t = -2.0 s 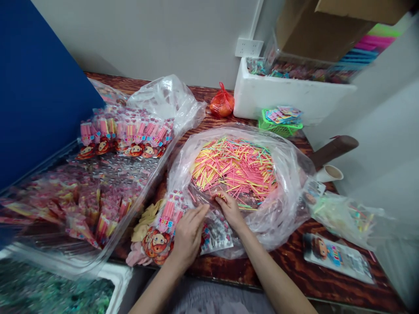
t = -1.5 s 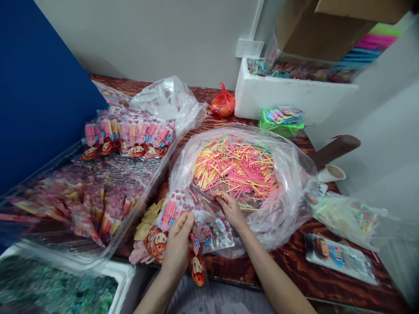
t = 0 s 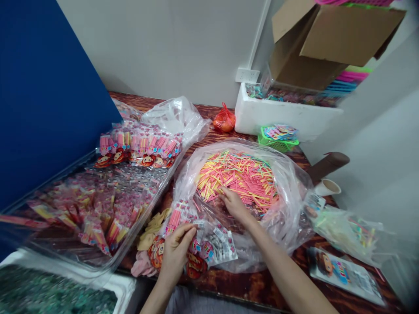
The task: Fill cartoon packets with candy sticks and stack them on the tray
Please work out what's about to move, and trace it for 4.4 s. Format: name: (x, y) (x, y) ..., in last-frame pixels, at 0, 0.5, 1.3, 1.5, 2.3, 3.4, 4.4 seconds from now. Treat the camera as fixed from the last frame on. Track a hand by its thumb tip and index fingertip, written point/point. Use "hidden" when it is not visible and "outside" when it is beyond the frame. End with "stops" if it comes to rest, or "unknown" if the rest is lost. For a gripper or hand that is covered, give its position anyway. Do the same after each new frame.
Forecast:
bunch of pink and yellow candy sticks: (222, 192) (225, 183) (221, 205) (220, 207) (238, 194) (225, 204) (222, 214)
left hand: (195, 230)/(197, 227) (198, 225)/(200, 226) (192, 222)/(190, 223) (191, 221)/(189, 222) (188, 226)/(191, 226) (194, 231)/(196, 230) (197, 230)/(197, 229)
right hand: (219, 195)/(217, 199) (221, 182)/(220, 185) (216, 205)/(207, 205) (214, 207)/(206, 207) (232, 194)/(231, 198) (218, 207)/(216, 206) (213, 216)/(210, 218)

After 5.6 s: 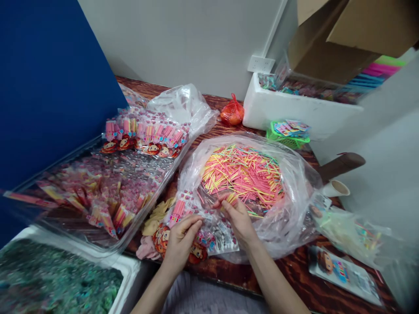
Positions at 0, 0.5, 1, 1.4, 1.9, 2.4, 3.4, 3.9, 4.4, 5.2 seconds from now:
cartoon girl packet: (199, 240) (194, 245) (202, 246) (200, 242) (195, 243) (193, 245) (180, 217) (183, 215) (184, 216) (189, 226)
bunch of pink and yellow candy sticks: (230, 199) (224, 201) (221, 208) (214, 213) (205, 220) hidden hidden hidden hidden hidden
bunch of pink and yellow candy sticks: hidden hidden hidden hidden hidden hidden hidden (221, 176) (237, 162) (239, 190)
left hand: (201, 222)/(205, 221) (201, 223)/(205, 219) (204, 223)/(208, 219) (202, 221)/(204, 222) (195, 218)/(200, 215) (191, 222)/(197, 221) (180, 211)/(175, 197) (180, 211)/(177, 197) (179, 211)/(174, 195) (215, 206)/(214, 217)
right hand: (223, 200)/(221, 200) (222, 194)/(219, 194) (215, 209)/(209, 205) (223, 224)/(224, 196) (222, 221)/(225, 205) (207, 228)/(200, 231) (221, 186)/(219, 182) (218, 182)/(217, 183) (234, 166)/(234, 166) (236, 190)/(239, 191)

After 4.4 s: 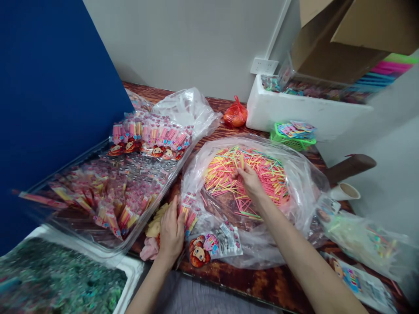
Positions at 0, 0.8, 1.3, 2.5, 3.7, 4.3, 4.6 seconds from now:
cartoon girl packet: (186, 219) (178, 231) stops
cartoon girl packet: hidden hidden hidden (216, 238) (213, 233) (207, 239) (206, 248)
bunch of pink and yellow candy sticks: (239, 164) (242, 193) (235, 193) (229, 193) (233, 214) stops
left hand: (182, 213)/(177, 197) (217, 209)/(216, 220) (219, 203)/(222, 202) (214, 236)/(212, 217) (210, 223)/(213, 218) (210, 219)/(208, 221) (216, 227)/(218, 239)
right hand: (236, 169)/(236, 169) (239, 192)/(241, 193) (230, 196)/(230, 195) (230, 196)/(227, 197) (231, 213)/(227, 216) stops

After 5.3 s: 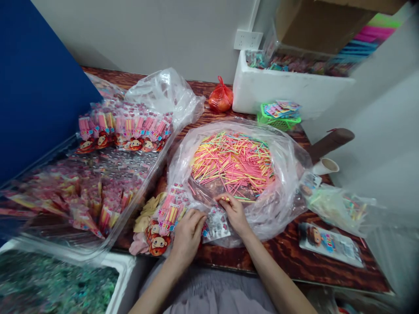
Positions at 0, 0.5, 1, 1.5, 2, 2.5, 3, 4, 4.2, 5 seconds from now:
cartoon girl packet: (200, 227) (196, 234) (199, 230) (193, 232) (192, 225) (171, 238) (172, 214) (173, 210) (172, 209) hidden
cartoon girl packet: (215, 227) (203, 230) stops
bunch of pink and yellow candy sticks: (225, 199) (225, 197) (225, 182) (213, 191) (197, 212) (174, 222) hidden hidden hidden hidden
left hand: (205, 218)/(209, 221) (199, 212)/(203, 217) (202, 211)/(208, 214) (198, 210)/(202, 218) (192, 211)/(195, 204) (174, 212)/(175, 205) (166, 199)/(164, 191) (182, 208)/(168, 189) (181, 207)/(167, 189) (193, 209)/(181, 185)
right hand: (220, 200)/(216, 201) (222, 197)/(216, 198) (224, 178)/(220, 179) (211, 184)/(208, 187) (201, 200)/(196, 204) (192, 209)/(185, 204) (220, 190)/(215, 191) (236, 184)/(233, 179) (235, 182)/(231, 177) (236, 180)/(234, 183)

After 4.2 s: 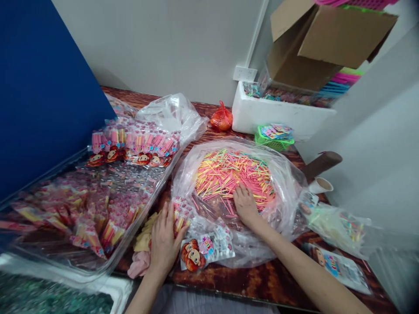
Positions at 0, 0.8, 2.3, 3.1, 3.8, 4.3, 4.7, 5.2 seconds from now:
cartoon girl packet: (177, 225) hidden (166, 231) stops
cartoon girl packet: hidden hidden (215, 243) (207, 247) (195, 248) (195, 241) (193, 243) (200, 243)
bunch of pink and yellow candy sticks: hidden (241, 191) (230, 216) (233, 217) (234, 216) (233, 217) (239, 202) (235, 207)
left hand: (185, 223)/(172, 203) (199, 226)/(190, 200) (212, 248)/(217, 234) (209, 238)/(210, 243) (193, 223)/(194, 236) (192, 220)/(196, 217) (193, 220)/(195, 217) (201, 222)/(202, 221)
right hand: (237, 198)/(234, 194) (239, 196)/(237, 199) (228, 217)/(225, 219) (229, 217)/(225, 216) (229, 216)/(225, 216) (229, 216)/(225, 215) (237, 204)/(236, 207) (231, 206)/(226, 206)

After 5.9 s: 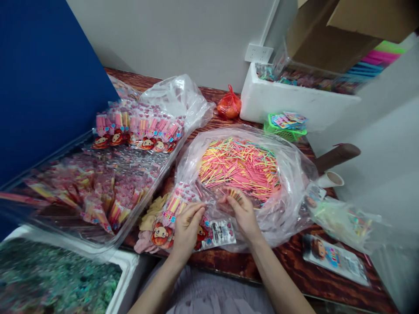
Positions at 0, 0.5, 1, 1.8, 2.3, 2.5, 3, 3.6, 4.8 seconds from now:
cartoon girl packet: (202, 227) (204, 229) (203, 224) (175, 213) (178, 206) (178, 205) hidden hidden hidden
bunch of pink and yellow candy sticks: (234, 196) (225, 193) (211, 206) hidden hidden hidden hidden hidden hidden
left hand: (203, 208)/(208, 206) (206, 211)/(210, 208) (204, 211)/(207, 207) (170, 209)/(173, 206) (170, 208)/(173, 200) (171, 207)/(171, 197) (180, 209)/(164, 190) (182, 207)/(172, 189) (183, 218)/(173, 195)
right hand: (228, 195)/(225, 190) (223, 186)/(219, 188) (215, 196)/(213, 182) (189, 184)/(186, 184) (184, 186)/(183, 185) (182, 189)/(180, 188) (178, 191)/(177, 193) (193, 197)/(192, 196) (187, 211)/(183, 195)

